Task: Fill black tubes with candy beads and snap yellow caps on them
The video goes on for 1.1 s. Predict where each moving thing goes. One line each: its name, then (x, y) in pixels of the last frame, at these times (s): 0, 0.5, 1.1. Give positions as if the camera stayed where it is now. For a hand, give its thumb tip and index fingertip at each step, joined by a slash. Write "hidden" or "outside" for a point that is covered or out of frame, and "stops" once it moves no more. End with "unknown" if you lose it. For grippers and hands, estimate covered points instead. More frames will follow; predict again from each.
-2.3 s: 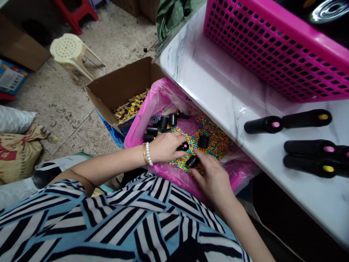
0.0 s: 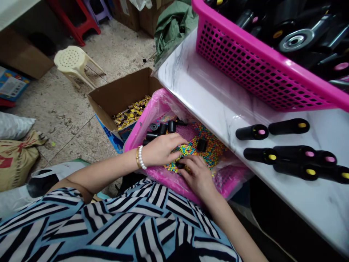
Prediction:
black tube with pink center: (181, 165) (191, 165) (221, 125)
left hand: (181, 152)/(189, 146) (190, 177)/(200, 162) (227, 138)/(226, 124)
right hand: (180, 168)/(179, 164) (195, 169)/(195, 162) (269, 194)/(282, 186)

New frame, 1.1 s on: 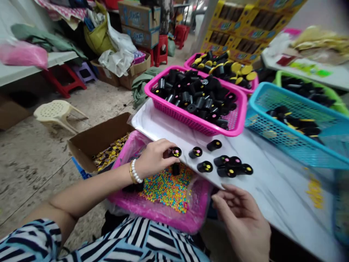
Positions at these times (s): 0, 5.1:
black tube with pink center: (175, 152) (195, 153)
left hand: (180, 160)/(178, 151) (184, 140)/(183, 144)

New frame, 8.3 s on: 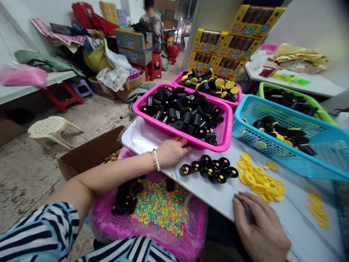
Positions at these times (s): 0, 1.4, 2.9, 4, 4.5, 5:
black tube with candy beads: (231, 172) (231, 172) (231, 172) (235, 184) (238, 198) (241, 203)
left hand: (186, 153)/(191, 148) (175, 169)/(183, 165) (205, 200)/(209, 194) (233, 210)/(237, 196) (244, 210)/(241, 193) (247, 215)/(238, 199)
right hand: (235, 199)/(237, 196) (238, 202)/(238, 198) (272, 196)/(275, 190) (235, 190)/(236, 183) (255, 192)/(253, 185) (271, 203)/(272, 203)

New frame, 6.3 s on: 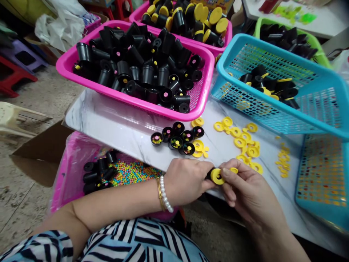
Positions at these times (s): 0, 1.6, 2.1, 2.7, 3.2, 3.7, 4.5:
black tube with candy beads: (212, 175) (231, 157) hidden hidden hidden hidden hidden
black tube with candy beads: (188, 148) (188, 148) (188, 148) (196, 153) (206, 168) (202, 170) (202, 171)
yellow cap with tab: (218, 176) (245, 158) hidden hidden hidden hidden hidden
yellow cap with tab: hidden hidden hidden (229, 148) (237, 158) (210, 172) (209, 171)
left hand: (220, 181)/(208, 176) (218, 189)/(212, 163) (199, 178)/(201, 173) (196, 162)/(194, 163) (205, 175)/(206, 169) (211, 176)/(206, 165) (212, 176)/(204, 170)
right hand: (221, 168)/(225, 173) (241, 154)/(249, 148) (197, 154)/(199, 144) (227, 151)/(228, 151) (231, 158)/(226, 163) (212, 169)/(212, 170) (211, 166)/(213, 169)

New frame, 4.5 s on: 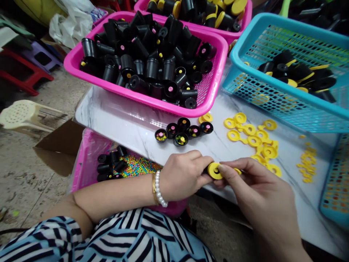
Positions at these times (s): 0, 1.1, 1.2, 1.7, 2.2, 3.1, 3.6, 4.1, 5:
black tube with candy beads: (209, 170) (206, 169) (205, 170) (211, 166) (237, 119) (237, 131) (213, 172) hidden hidden
black tube with pink center: (206, 128) (206, 128) (206, 128) (206, 128) (206, 128) (206, 128) (206, 128) (206, 128) (211, 167)
yellow cap with tab: (216, 171) (213, 171) (213, 171) (216, 167) (244, 113) (234, 125) (221, 180) hidden hidden
left hand: (219, 177)/(211, 169) (219, 181)/(216, 178) (218, 180)/(215, 177) (210, 178)/(209, 170) (215, 183)/(211, 168) (213, 180)/(214, 162) (208, 178)/(222, 163) (208, 180)/(217, 164) (208, 173)/(212, 164)
right hand: (218, 166)/(221, 169) (225, 168)/(222, 165) (215, 170)/(219, 167) (208, 178)/(210, 164) (261, 120)/(284, 108) (230, 134)/(241, 111) (218, 178)/(213, 169) unknown

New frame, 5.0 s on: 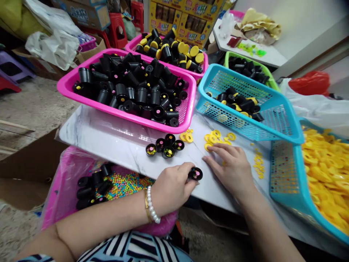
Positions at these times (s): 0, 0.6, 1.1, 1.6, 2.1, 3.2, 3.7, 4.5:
black tube with pink center: (195, 174) (196, 176) (194, 178) (192, 177) (193, 180) (192, 182) hidden hidden
black tube with pink center: (178, 146) (178, 146) (178, 146) (178, 146) (178, 146) (178, 146) (178, 146) (191, 176)
yellow cap with tab: hidden (200, 205) (200, 178) (200, 179) (199, 179) (199, 179) hidden hidden
left hand: (193, 180)/(195, 172) (196, 180)/(197, 172) (198, 182)/(197, 177) (205, 186)/(197, 186) (205, 187)/(204, 169) (202, 187)/(196, 178) (200, 189)/(193, 176) (195, 182)/(194, 167)
right hand: (209, 154)/(211, 150) (208, 202)/(200, 195) (201, 175)/(200, 174) (200, 176)/(203, 178) (200, 177)/(205, 177) (193, 181)/(201, 177) unknown

